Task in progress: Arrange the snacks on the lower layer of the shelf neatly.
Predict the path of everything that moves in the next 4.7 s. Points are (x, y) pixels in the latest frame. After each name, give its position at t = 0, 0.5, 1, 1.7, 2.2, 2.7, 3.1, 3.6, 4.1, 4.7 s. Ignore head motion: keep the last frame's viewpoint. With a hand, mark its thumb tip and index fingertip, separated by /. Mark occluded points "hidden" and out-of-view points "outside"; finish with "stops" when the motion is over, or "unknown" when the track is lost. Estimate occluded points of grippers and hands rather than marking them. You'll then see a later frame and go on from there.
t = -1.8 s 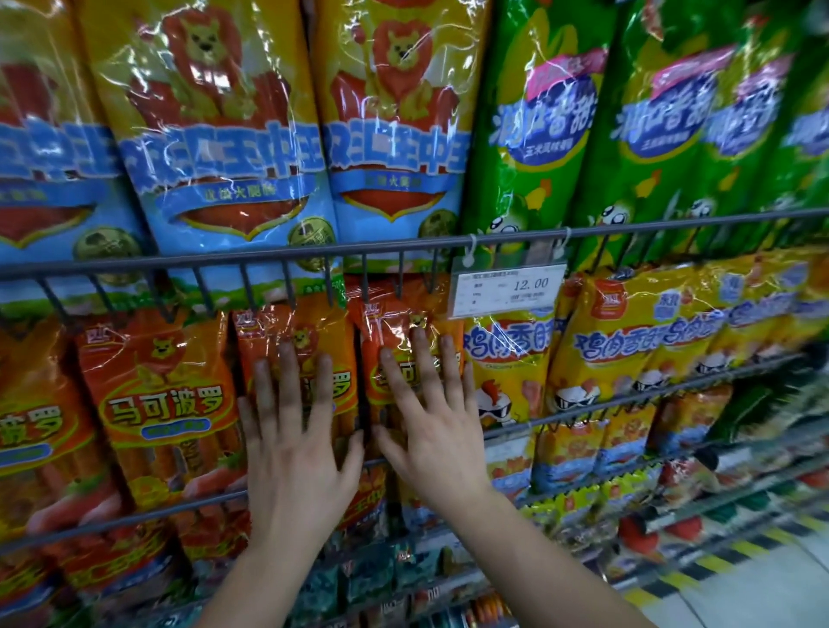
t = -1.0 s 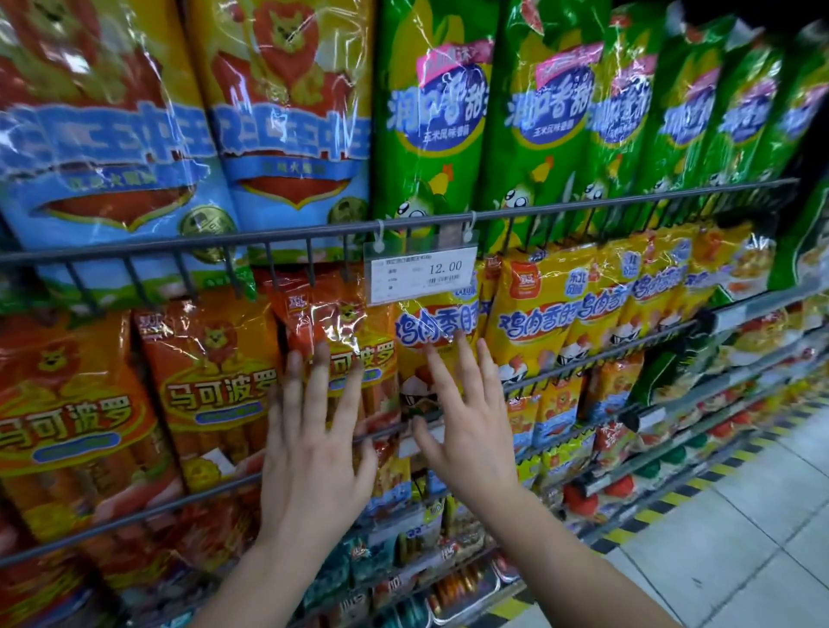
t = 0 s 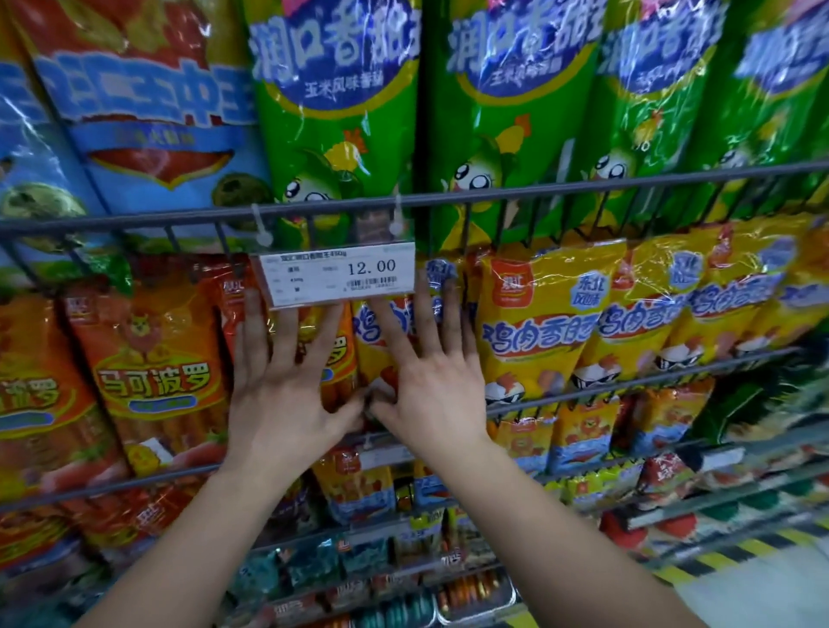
left hand: (368, 388)/(331, 298) (356, 420)/(332, 331) (409, 472)/(397, 402) (613, 462)/(577, 425) (596, 450)/(559, 442) (580, 448)/(546, 446) (578, 448)/(550, 453) (583, 450)/(559, 451) (560, 448)/(550, 454) (560, 446)/(546, 447)
right hand: (375, 385)/(387, 293) (381, 396)/(383, 312) (440, 454)/(451, 407) (663, 449)/(676, 425) (671, 430)/(687, 428) (678, 418)/(674, 403) (693, 412)/(694, 401) (690, 422)/(691, 419) (700, 428)/(706, 425) (641, 445)/(635, 423)

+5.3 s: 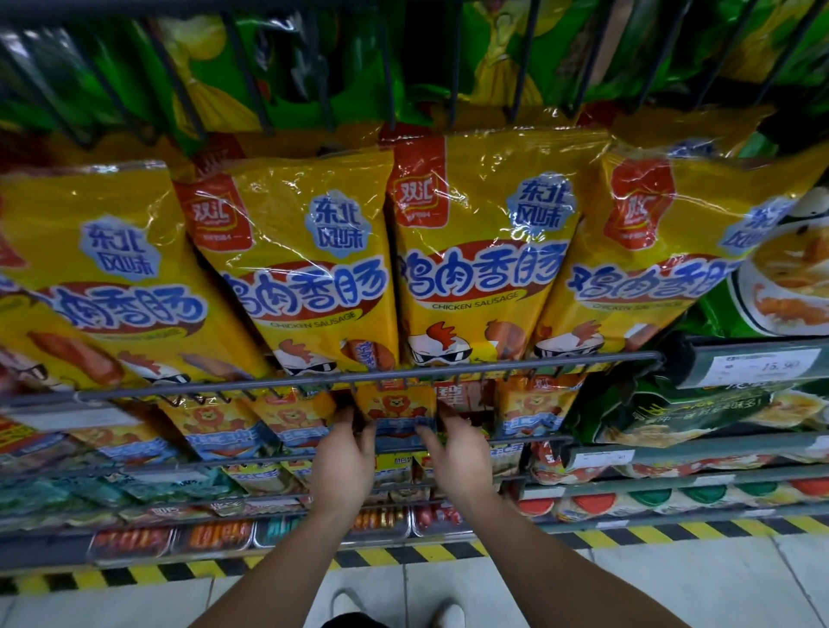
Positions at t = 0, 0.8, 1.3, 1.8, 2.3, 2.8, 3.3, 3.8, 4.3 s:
small orange and blue lion sausage pack: (398, 413) (443, 409) stops
small orange and blue lion sausage pack: (297, 418) (297, 418) (297, 418) (297, 418) (297, 418) (304, 413) (327, 415) (343, 414) (347, 415)
left hand: (369, 419)/(362, 413) (412, 417)/(397, 403) (414, 415)/(403, 407) (404, 432)/(383, 409) (289, 440)/(265, 430) (278, 424)/(279, 432) (299, 412)/(291, 399) (310, 414)/(297, 403) (312, 412)/(305, 402)
right hand: (420, 419)/(430, 417) (470, 423)/(477, 427) (474, 423)/(473, 435) (475, 440)/(484, 419) (355, 442)/(369, 416) (338, 425)/(344, 435) (362, 424)/(357, 437) (374, 423)/(379, 428) (376, 422)/(378, 422)

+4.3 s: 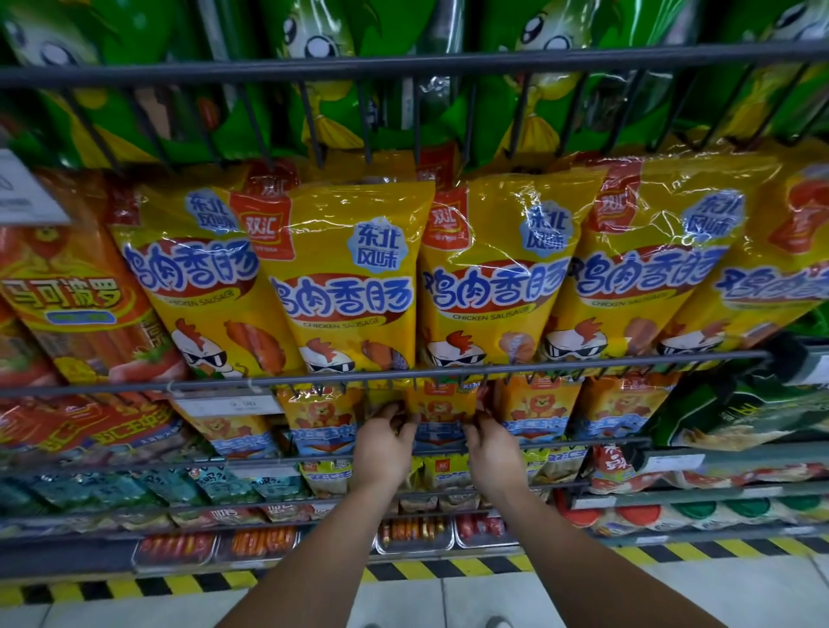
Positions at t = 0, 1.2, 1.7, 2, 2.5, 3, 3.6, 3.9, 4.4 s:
small orange and blue lion sausage pack: (442, 413) (414, 416) stops
small orange and blue lion sausage pack: (321, 420) (326, 418) (337, 415) (336, 416) (343, 417) (340, 419) (317, 420) stops
left hand: (412, 409)/(398, 401) (303, 430)/(306, 432) (307, 412)/(313, 410) (315, 416)/(321, 419) (322, 417)/(322, 409) (323, 425)/(325, 427) (222, 453)/(198, 441) (224, 440)/(214, 430) (226, 433)/(218, 427)
right hand: (470, 420)/(467, 422) (350, 427)/(359, 448) (360, 425)/(366, 436) (371, 419)/(377, 428) (377, 423)/(385, 426) (381, 425)/(384, 432) (313, 449)/(319, 436) (266, 438)/(283, 442) (272, 436)/(274, 444)

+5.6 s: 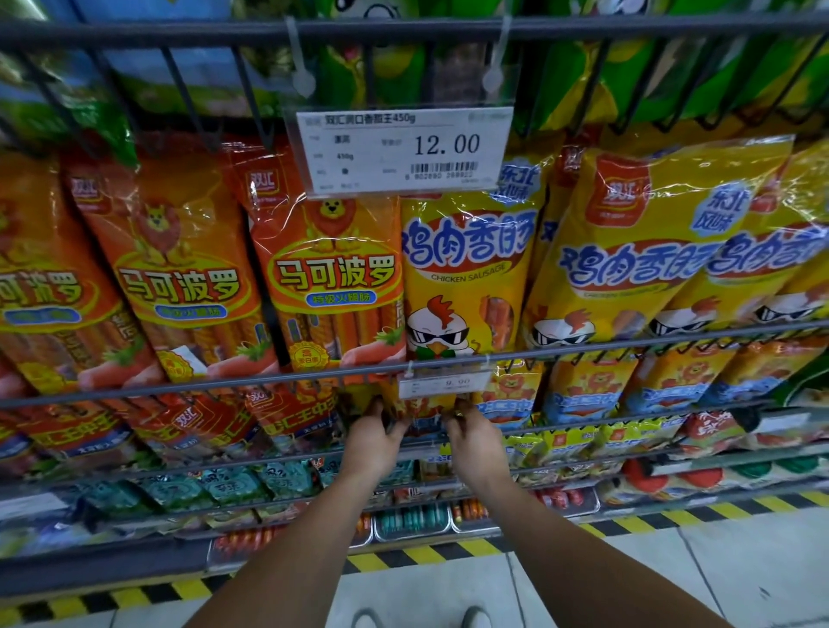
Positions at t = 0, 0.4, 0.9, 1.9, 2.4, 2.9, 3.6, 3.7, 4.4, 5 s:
small orange and blue lion sausage pack: (422, 405) (419, 404) (531, 393) stops
small red sausage pack: (295, 417) (295, 417) (295, 417) (307, 406) (335, 408) (342, 410) stops
small red sausage pack: (201, 426) (201, 426) (201, 426) (201, 426) (201, 426) (201, 426) (224, 419) (220, 420) (218, 416) (227, 420)
left hand: (407, 410)/(381, 395) (405, 413)/(388, 426) (344, 446)/(324, 434) (282, 423)/(284, 427) (312, 410)/(308, 408) (317, 413)/(311, 418) (228, 446)/(215, 450) (230, 441)/(215, 448) (217, 432)/(208, 449) (213, 428)/(204, 443)
right hand: (451, 414)/(449, 420) (452, 419)/(450, 423) (444, 450)/(444, 431) (336, 423)/(344, 426) (365, 419)/(377, 410) (366, 429)/(375, 433) (256, 460)/(278, 400) (238, 453)/(275, 385) (244, 439)/(285, 387) (239, 450)/(281, 391)

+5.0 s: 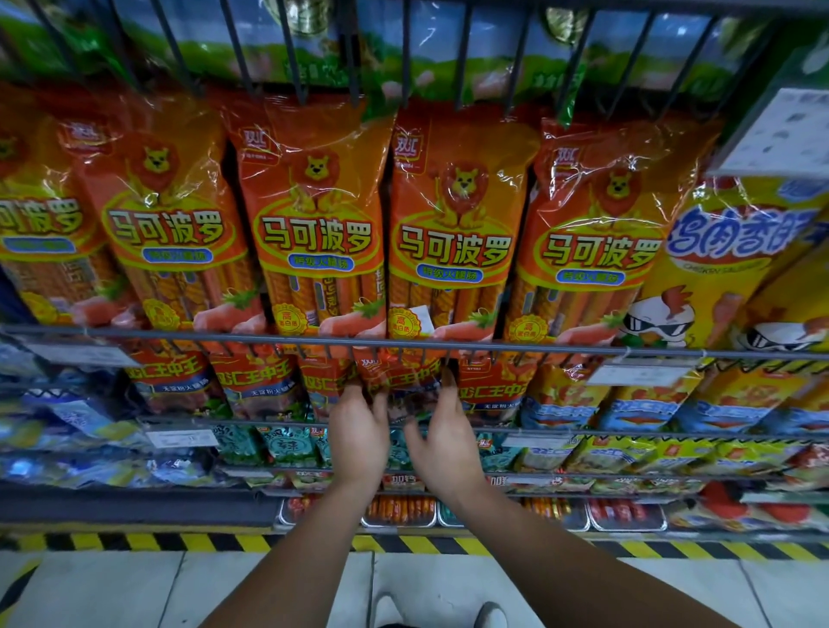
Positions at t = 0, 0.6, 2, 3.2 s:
left hand: (380, 389)/(374, 403) (376, 384)/(372, 402) (391, 397)/(386, 409) (280, 428)/(268, 389)
right hand: (408, 413)/(446, 363) (415, 429)/(443, 393) (446, 427)/(453, 391) (325, 397)/(349, 350)

